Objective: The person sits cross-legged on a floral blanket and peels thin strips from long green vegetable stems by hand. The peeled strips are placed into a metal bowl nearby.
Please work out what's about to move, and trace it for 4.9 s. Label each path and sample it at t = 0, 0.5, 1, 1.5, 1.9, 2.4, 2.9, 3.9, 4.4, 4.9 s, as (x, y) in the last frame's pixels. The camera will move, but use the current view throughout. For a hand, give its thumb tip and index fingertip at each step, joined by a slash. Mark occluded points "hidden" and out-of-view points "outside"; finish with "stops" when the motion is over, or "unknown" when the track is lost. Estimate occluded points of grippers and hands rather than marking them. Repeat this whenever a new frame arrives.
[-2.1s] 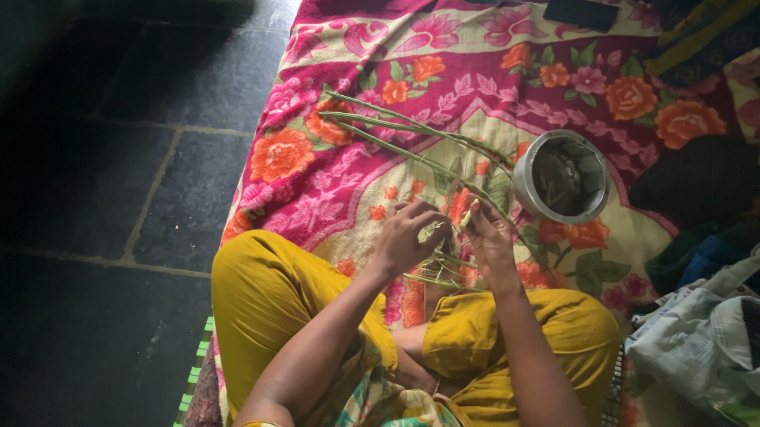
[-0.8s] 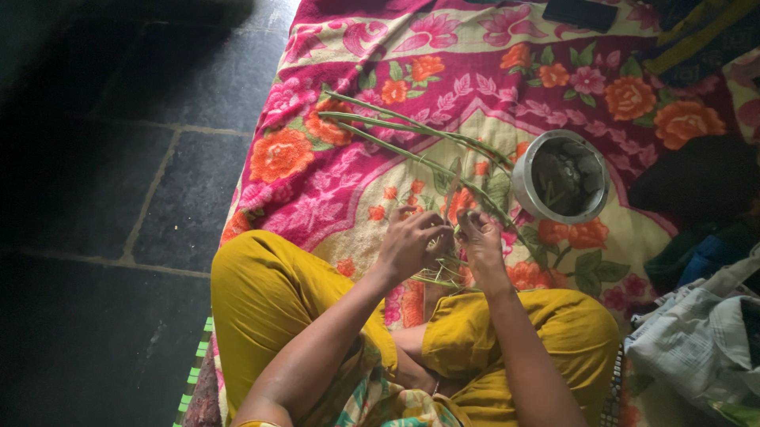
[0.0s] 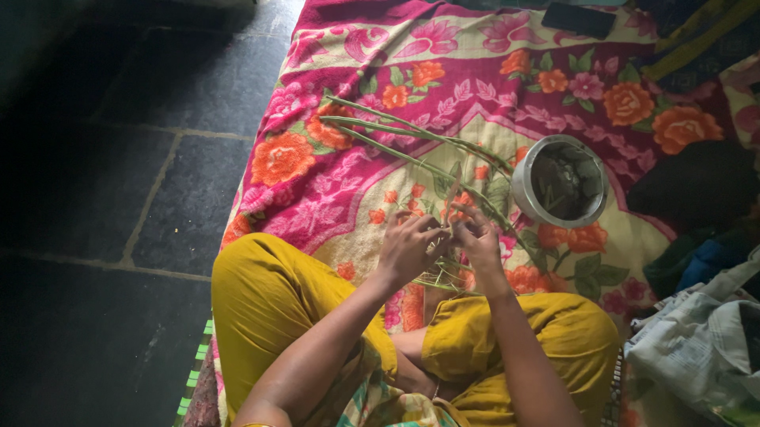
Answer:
short green drumstick piece: (451, 228) (448, 225) (447, 224) (445, 224) (443, 223) (439, 221) (437, 225) (445, 223) (435, 230) (456, 220)
left hand: (452, 245)/(446, 237) (444, 239)/(441, 234) (442, 243)/(439, 237) (445, 251)/(436, 237) (440, 249)/(434, 237) (441, 250)/(435, 236) (444, 239)/(434, 219) (441, 242)/(432, 235) (421, 217)/(414, 212) (420, 213)/(414, 220)
right hand: (453, 220)/(453, 203) (450, 224)/(450, 204) (450, 225)/(448, 210) (444, 229)/(442, 210) (444, 230)/(441, 208) (441, 233)/(438, 209) (437, 236)/(434, 211) (444, 228)/(442, 211) (434, 238)/(427, 219) (457, 221)/(454, 198)

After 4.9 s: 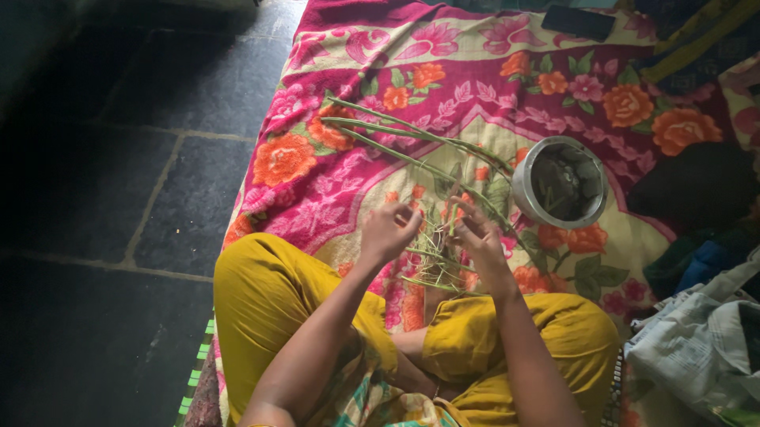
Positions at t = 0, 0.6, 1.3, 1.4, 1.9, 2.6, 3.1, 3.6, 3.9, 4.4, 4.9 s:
short green drumstick piece: (456, 222) (446, 222) (441, 224) (441, 226) (441, 232) stops
left hand: (420, 215)/(414, 222) (438, 224)/(434, 224) (432, 222)/(432, 218) (433, 222)/(432, 219) (435, 229)/(434, 222) stops
right hand: (457, 223)/(454, 200) (445, 229)/(446, 210) (440, 236)/(441, 224) (438, 236)/(441, 226) (435, 238)/(441, 231) stops

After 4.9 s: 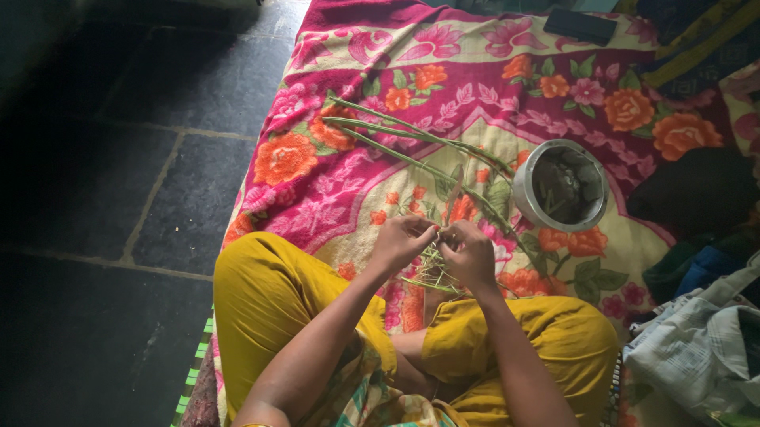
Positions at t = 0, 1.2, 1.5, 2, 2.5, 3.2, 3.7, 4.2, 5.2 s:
short green drumstick piece: (441, 232) (440, 232) (442, 232) (458, 217) (451, 223) (442, 226) stops
left hand: (436, 230)/(436, 227) (436, 234)/(433, 233) (435, 232)/(432, 229) (414, 212)/(412, 215) (438, 222)/(437, 210) (437, 227)/(432, 219) (438, 225)/(428, 218) (438, 226)/(428, 220) (435, 229)/(436, 220)
right hand: (440, 240)/(446, 234) (438, 241)/(442, 239) (438, 241)/(442, 239) (458, 225)/(462, 219) (462, 223)/(458, 212) (445, 237)/(439, 226) (443, 237)/(437, 225) (440, 239)/(434, 229) (451, 226)/(448, 220)

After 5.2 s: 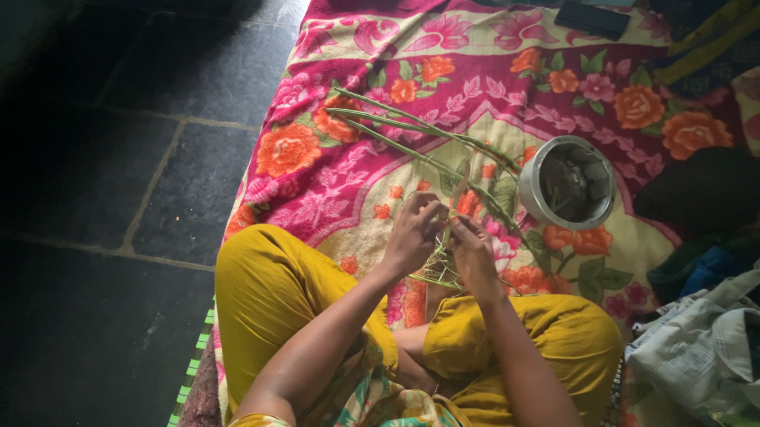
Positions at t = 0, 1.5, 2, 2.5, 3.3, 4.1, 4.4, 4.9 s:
short green drumstick piece: (451, 218) (451, 221) (446, 222) (447, 220) (508, 209) (462, 214) stops
left hand: (443, 225)/(443, 216) (444, 222)/(442, 215) (438, 225)/(437, 213) (439, 221)/(435, 212) (441, 250)/(451, 232) (456, 233)/(446, 233) (447, 223)/(442, 223) (450, 224)/(445, 218)
right hand: (458, 222)/(455, 217) (450, 228)/(443, 219) (446, 230)/(439, 223) (447, 225)/(440, 220) (518, 207)/(515, 199) (472, 216)/(467, 212) stops

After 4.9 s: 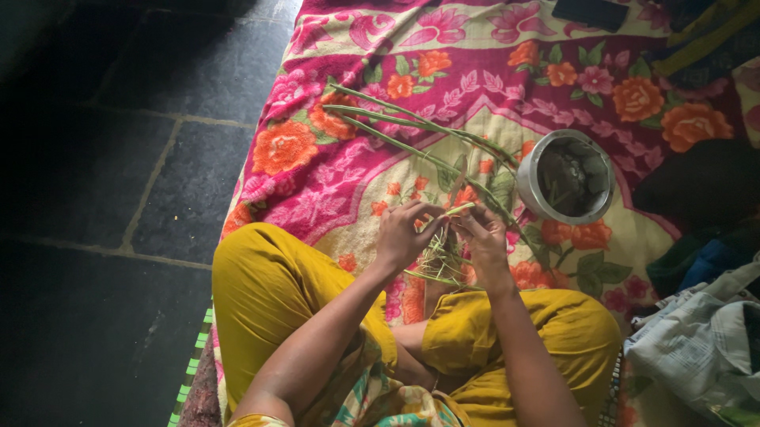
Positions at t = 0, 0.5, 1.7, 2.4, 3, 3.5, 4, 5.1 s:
short green drumstick piece: (458, 210) (448, 215) (459, 209) (456, 208) (455, 210) (445, 213) (444, 213) (439, 216)
left hand: (446, 221)/(442, 214) (443, 234)/(436, 229) (448, 223)/(442, 215) (440, 220)/(439, 211) (444, 221)/(445, 216) (437, 214)/(439, 205) (433, 215)/(435, 207) (426, 216)/(431, 216)
right hand: (466, 212)/(462, 209) (450, 221)/(451, 213) (468, 212)/(468, 197) (469, 212)/(462, 207) (460, 215)/(458, 208) (445, 223)/(443, 214) stops

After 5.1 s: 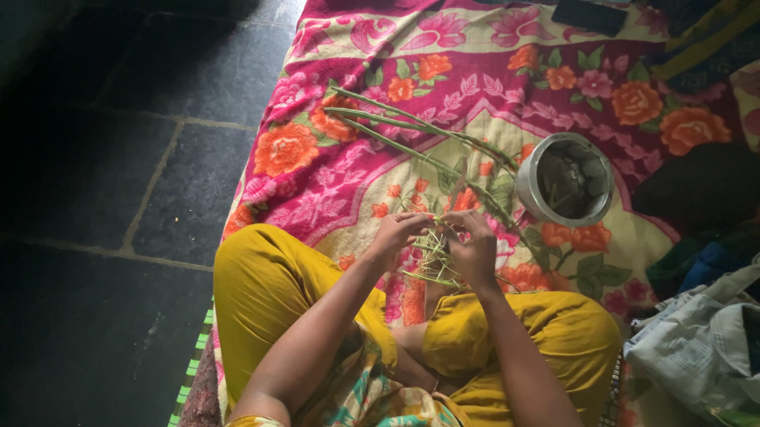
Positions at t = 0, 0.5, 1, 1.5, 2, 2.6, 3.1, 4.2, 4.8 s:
short green drumstick piece: (439, 218) (440, 217) (441, 219) (449, 223) (476, 208) (460, 212) (454, 215) (451, 220) (446, 220)
left hand: (426, 218)/(432, 218) (430, 219)/(434, 216) (429, 219)/(429, 220) (430, 221)/(428, 230) (424, 216)/(423, 232) (445, 223)/(443, 218) (445, 228)/(442, 223) (444, 233)/(438, 231) (440, 226)/(437, 223)
right hand: (441, 226)/(444, 218) (440, 225)/(445, 215) (438, 228)/(445, 217) (445, 226)/(444, 215) (483, 210)/(481, 204) (468, 215)/(463, 206) (457, 220)/(454, 209) (463, 214)/(458, 208) (449, 224)/(447, 210)

